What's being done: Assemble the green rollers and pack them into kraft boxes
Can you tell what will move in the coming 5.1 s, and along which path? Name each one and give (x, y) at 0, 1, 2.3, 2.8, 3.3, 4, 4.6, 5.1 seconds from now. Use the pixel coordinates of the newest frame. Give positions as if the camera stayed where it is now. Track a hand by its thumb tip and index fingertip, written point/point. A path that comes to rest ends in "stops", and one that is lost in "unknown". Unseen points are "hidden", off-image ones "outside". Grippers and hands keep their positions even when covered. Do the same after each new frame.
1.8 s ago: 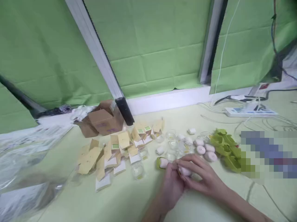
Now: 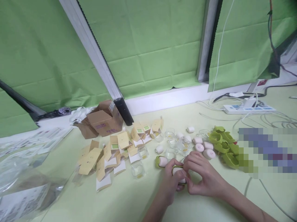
green popsicle-shaped shell: (177, 170) (160, 176) (156, 176) stops
pale pink roller: (180, 175) (163, 175) hidden (158, 178) stops
green popsicle-shaped shell: hidden hidden (177, 167) hidden hidden (174, 170) (157, 172) (145, 184)
pale pink roller: (209, 154) (209, 154) (187, 161) (180, 170) (179, 172) (177, 174) (159, 176) (149, 182)
left hand: (184, 172)/(181, 168) (167, 180)/(162, 168) (172, 161)/(179, 157) (174, 168)/(177, 166) (173, 167)/(181, 169) (178, 166)/(180, 167) (170, 183)/(161, 166) (152, 182)/(146, 173)
right hand: (192, 176)/(187, 177) (214, 146)/(214, 139) (190, 169)/(183, 154) (179, 174)/(172, 166) (178, 177)/(167, 165) (187, 173)/(181, 172) (204, 156)/(198, 149) (217, 147)/(220, 146)

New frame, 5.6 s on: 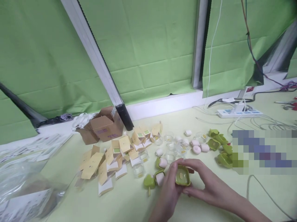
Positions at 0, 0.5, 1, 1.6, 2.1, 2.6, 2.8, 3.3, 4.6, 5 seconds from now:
green popsicle-shaped shell: (182, 176) (175, 162) (175, 168) (175, 176) (174, 176) (173, 176) (171, 169) (174, 174) hidden (139, 182)
pale pink roller: (197, 149) (196, 148) (175, 172) (180, 176) (179, 179) (177, 174) (171, 172) (175, 177) hidden hidden
green popsicle-shaped shell: hidden hidden hidden hidden hidden hidden hidden hidden (208, 159) (180, 161)
right hand: (189, 183)/(183, 161) (194, 150)/(195, 146) (176, 181)/(169, 167) (179, 181)/(173, 172) (179, 182)/(170, 177) (178, 182)/(171, 168) (182, 177)/(176, 170) (186, 180)/(181, 180) (209, 167)/(204, 150) (202, 153)/(199, 147)

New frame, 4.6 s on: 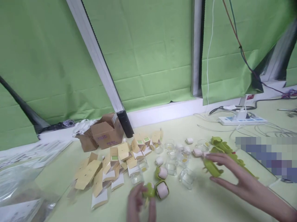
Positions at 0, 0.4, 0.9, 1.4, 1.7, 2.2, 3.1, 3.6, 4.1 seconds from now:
green popsicle-shaped shell: (212, 167) (181, 169) (185, 177) (180, 185) (184, 191) (175, 180) (162, 163) (155, 157) (150, 153)
pale pink roller: hidden hidden (197, 165) (184, 180) (187, 187) (186, 186) (165, 166) (153, 152) (148, 150)
green popsicle-shaped shell: hidden hidden (214, 153) (214, 153) (214, 153) (214, 153) (215, 149) (216, 147) (182, 177)
left hand: (159, 190)/(152, 178) (175, 162)/(184, 165) (177, 170)/(186, 169) (180, 176)/(183, 177) (181, 180)/(186, 183) (181, 180)/(186, 178) (174, 167)/(164, 157) (160, 152)/(155, 147) (176, 163)/(182, 167)
right hand: (214, 178)/(207, 157) (205, 162)/(202, 155) (200, 172)/(195, 160) (186, 187)/(177, 174) (188, 191)/(177, 182) (186, 190)/(174, 179) (201, 162)/(195, 154) (213, 155)/(210, 144) (194, 154)/(190, 148)

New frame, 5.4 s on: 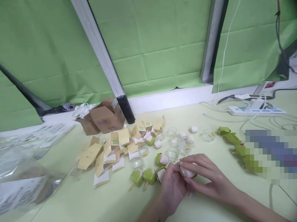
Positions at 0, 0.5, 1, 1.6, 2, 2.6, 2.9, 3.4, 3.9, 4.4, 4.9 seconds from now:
green popsicle-shaped shell: (182, 173) hidden hidden (157, 150) (154, 151) (151, 152) stops
pale pink roller: (188, 171) (185, 170) (185, 167) (163, 152) (153, 150) stops
green popsicle-shaped shell: hidden hidden hidden hidden hidden (220, 129) (191, 156) (185, 163) (178, 157) (180, 169) (179, 169)
white roller: (194, 129) (194, 129) (194, 129) (194, 129) (194, 129) (194, 129) (194, 129) (191, 130) (186, 155) (184, 163) (185, 169)
left hand: (182, 167)/(187, 169) (179, 162)/(186, 168) (178, 162)/(186, 166) (168, 152)/(159, 142) (155, 151)/(153, 143) (195, 163)/(198, 158) (183, 155)/(185, 148) (176, 154)/(183, 154) (177, 153)/(180, 147) (177, 154)/(184, 151) (179, 159)/(184, 158)
right hand: (188, 176)/(179, 166) (188, 180)/(174, 170) (189, 180)/(176, 164) (214, 136)/(211, 129) (211, 135)/(207, 123) (217, 126)/(215, 126) (192, 146)/(189, 147) (189, 129)/(190, 127) (188, 163)/(179, 148) (186, 172)/(177, 155) (185, 174)/(173, 158)

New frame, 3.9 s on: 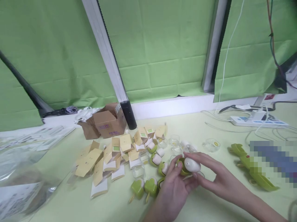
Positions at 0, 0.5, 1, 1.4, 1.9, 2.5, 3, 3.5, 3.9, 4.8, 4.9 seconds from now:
green popsicle-shaped shell: (183, 166) (186, 179) (185, 180) (183, 177) (182, 174) (182, 175) (185, 179) (183, 177) (186, 174) (210, 152) (209, 155)
white roller: (192, 165) (189, 174) (192, 181) (190, 181) (184, 177) (184, 178) (188, 182) (186, 180) (184, 178) (211, 151) (210, 154)
left hand: (182, 163)/(185, 156) (183, 164)/(189, 161) (184, 169)/(189, 168) (183, 171)/(190, 172) (186, 170)/(187, 173) (190, 169)/(187, 173) (193, 173)/(189, 176) (185, 168)/(186, 175) (185, 167)/(188, 166) (190, 170)/(190, 166) (193, 173)/(193, 170)
right hand: (194, 174)/(184, 156) (192, 184)/(183, 164) (191, 186)/(179, 167) (191, 190)/(177, 171) (196, 182)/(191, 175) (196, 181)/(191, 178) (200, 183)/(194, 181) (196, 182)/(192, 177) (196, 182)/(191, 175) (210, 155)/(210, 149) (210, 156)/(210, 150)

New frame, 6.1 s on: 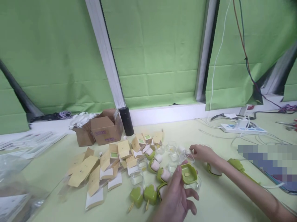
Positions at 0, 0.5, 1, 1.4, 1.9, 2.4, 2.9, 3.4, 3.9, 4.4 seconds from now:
green popsicle-shaped shell: (189, 174) (182, 171) hidden hidden hidden (184, 166) (223, 145) (218, 145) stops
white roller: hidden (190, 168) (188, 180) (189, 182) (188, 181) (185, 176) (222, 148) hidden hidden hidden
green popsicle-shaped shell: hidden hidden hidden hidden hidden hidden hidden (232, 158) (185, 171) (186, 177)
white roller: hidden hidden (182, 149) (182, 149) (182, 149) (182, 149) (182, 149) (182, 149) (182, 149) (185, 141)
left hand: (179, 165)/(188, 165) (178, 166)/(188, 169) (183, 171)/(188, 171) (180, 170)/(186, 171) (181, 172)/(189, 174) (182, 169)/(185, 169) (182, 172)/(186, 168) (188, 176)/(189, 173) (179, 166)/(180, 160) (178, 170)/(182, 165)
right hand: (188, 154)/(190, 153) (188, 173)/(184, 159) (189, 187)/(181, 171) (190, 190)/(179, 173) (190, 189)/(176, 174) (193, 182)/(185, 161) (218, 152)/(218, 147) (229, 156)/(234, 159) (189, 144)/(186, 141) (184, 144)/(182, 140)

